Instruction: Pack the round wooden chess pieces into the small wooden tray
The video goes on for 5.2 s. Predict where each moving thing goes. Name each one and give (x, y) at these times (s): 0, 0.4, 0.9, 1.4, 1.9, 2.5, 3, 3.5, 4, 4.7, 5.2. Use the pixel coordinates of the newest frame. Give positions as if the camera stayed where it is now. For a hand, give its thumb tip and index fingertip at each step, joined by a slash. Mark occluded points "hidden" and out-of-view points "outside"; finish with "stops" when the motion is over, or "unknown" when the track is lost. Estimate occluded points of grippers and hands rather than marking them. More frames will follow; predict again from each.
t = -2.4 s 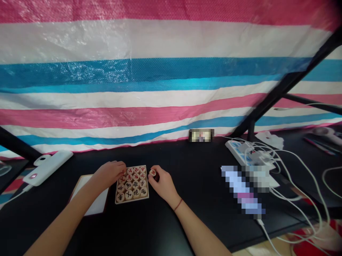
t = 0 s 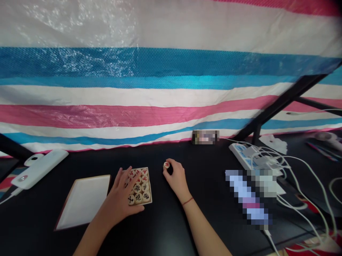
round wooden chess piece: (167, 165) (168, 164) (163, 162) (162, 161) stops
round wooden chess piece: hidden hidden hidden hidden hidden hidden hidden hidden (129, 177) (143, 179) (170, 163)
left hand: (138, 203)/(139, 173) (139, 204)/(139, 173) (139, 201)/(138, 170) (139, 200)/(138, 171) (139, 201)/(138, 171) (127, 176)/(127, 171) (130, 172)/(129, 174) (132, 171)/(130, 174) (136, 173)/(136, 167) (143, 178)/(145, 174) (133, 174)/(135, 168)
right hand: (167, 168)/(165, 162) (168, 167)/(168, 161) (163, 164)/(163, 159) (162, 165)/(162, 159) (161, 164)/(161, 159) (149, 174)/(149, 170) (148, 176)/(148, 171) (144, 177)/(143, 171) (145, 179)/(147, 164) (146, 183)/(140, 174) (170, 164)/(169, 159)

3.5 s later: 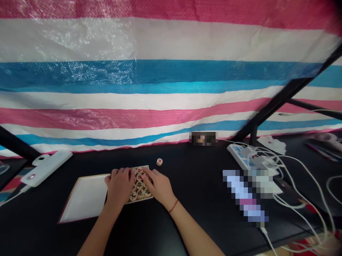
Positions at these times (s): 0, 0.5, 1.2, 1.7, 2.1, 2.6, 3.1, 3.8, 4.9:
round wooden chess piece: hidden (129, 175) (142, 176) (168, 163) (164, 162) hidden hidden hidden hidden
left hand: (132, 170)/(131, 173) (135, 171)/(136, 166) (142, 176)/(144, 172) (133, 173)/(135, 167) (131, 172)/(133, 167) (132, 173)/(134, 168) (132, 172)/(134, 169) (139, 171)/(138, 173) (143, 176)/(144, 169)
right hand: (144, 175)/(142, 170) (145, 177)/(147, 163) (145, 180)/(139, 172) (168, 163)/(168, 159) (167, 162)/(167, 157) (165, 163)/(165, 159) (161, 165)/(161, 161) (146, 173)/(143, 169) (145, 179)/(144, 169)

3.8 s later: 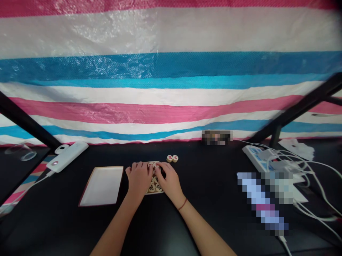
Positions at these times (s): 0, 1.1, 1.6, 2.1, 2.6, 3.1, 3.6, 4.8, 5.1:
round wooden chess piece: hidden (159, 168) (184, 160) (182, 159) hidden hidden hidden hidden hidden
round wooden chess piece: hidden (153, 168) (149, 168) (157, 171) (173, 160) (182, 159) stops
left hand: (151, 165)/(149, 168) (156, 170)/(155, 164) (155, 170)/(151, 165) (158, 172)/(155, 170) (157, 171)/(154, 167) (153, 167)/(152, 165) (152, 167)/(151, 163) (156, 163)/(155, 169) (155, 162)/(155, 162)
right hand: (158, 168)/(155, 164) (157, 173)/(156, 164) (184, 161)/(185, 161) (158, 178)/(156, 165) (172, 163)/(173, 156) (181, 160)/(182, 159) (180, 160)/(181, 159) (162, 167)/(157, 163) (164, 168)/(161, 160)

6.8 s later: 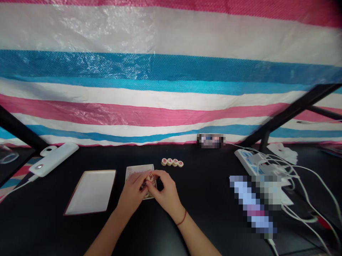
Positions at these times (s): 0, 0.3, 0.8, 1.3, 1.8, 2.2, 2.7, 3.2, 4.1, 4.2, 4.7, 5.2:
round wooden chess piece: (151, 178) (181, 163) stops
round wooden chess piece: hidden hidden hidden hidden hidden hidden hidden hidden hidden (150, 182) (166, 170) (166, 169)
round wooden chess piece: hidden hidden hidden hidden hidden hidden hidden hidden hidden (143, 178) (132, 176) (141, 175)
left hand: (148, 181)/(152, 172) (153, 182)/(154, 171) (150, 180)/(155, 175) (148, 180)/(154, 176) (147, 179)/(153, 175) (142, 174)/(147, 170) (135, 172)/(135, 171) (132, 177)/(133, 175) (138, 173)/(140, 169) (144, 177)/(144, 172) (141, 172)/(139, 167) (146, 177)/(145, 172)
right hand: (149, 182)/(149, 176) (180, 163)/(180, 159) (182, 165)/(180, 163) (182, 166)/(180, 162) (164, 171)/(159, 168) (156, 176)/(152, 171) (154, 175)/(150, 170) (153, 175)/(151, 171) (153, 177)/(153, 168) (147, 185)/(146, 173) (164, 171)/(163, 166) (166, 170)/(164, 172)

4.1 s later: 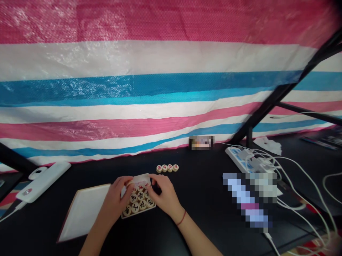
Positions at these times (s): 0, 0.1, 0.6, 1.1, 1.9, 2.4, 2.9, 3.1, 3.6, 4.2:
round wooden chess piece: hidden (144, 193) (160, 178) (160, 177) hidden hidden hidden hidden hidden hidden
round wooden chess piece: hidden (138, 189) (127, 188) (135, 186) (160, 177) (160, 175) stops
left hand: (132, 185)/(134, 180) (138, 188)/(139, 183) (135, 183)/(133, 178) (140, 188)/(140, 182) (139, 190)/(142, 178) (139, 190)/(143, 182) (139, 189)/(142, 183) (139, 190)/(142, 183) (137, 189)/(141, 183) (136, 187)/(137, 187)
right hand: (147, 186)/(146, 178) (141, 196)/(140, 184) (158, 179)/(157, 174) (160, 178)/(159, 180) (161, 180)/(158, 175) (162, 179)/(158, 173) (161, 178)/(159, 174) (161, 179)/(160, 175) (162, 178)/(160, 176) (147, 186)/(147, 182)

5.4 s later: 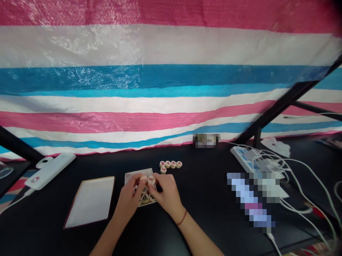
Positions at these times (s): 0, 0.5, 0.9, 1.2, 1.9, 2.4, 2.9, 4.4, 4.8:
round wooden chess piece: (151, 180) (171, 172) (170, 173) (170, 173) hidden hidden hidden hidden hidden
round wooden chess piece: (143, 179) (131, 174) (147, 183) (150, 186) (170, 171) stops
round wooden chess piece: hidden hidden hidden hidden hidden hidden hidden (152, 182) (182, 168)
round wooden chess piece: hidden hidden hidden hidden hidden hidden hidden (147, 182) (137, 184)
left hand: (144, 180)/(145, 177) (135, 176)/(133, 169) (147, 185)/(149, 177) (147, 188)/(153, 177) (146, 186)/(146, 177) (145, 186)/(146, 176) (145, 184)/(145, 175) (150, 184)/(152, 178) (143, 181)/(143, 174)
right hand: (151, 183)/(150, 176) (172, 175)/(171, 175) (154, 185)/(153, 179) (150, 190)/(148, 183) (171, 174)/(170, 173) (171, 173)/(170, 172) (170, 172)/(171, 174) (151, 187)/(148, 179) (181, 170)/(181, 166)

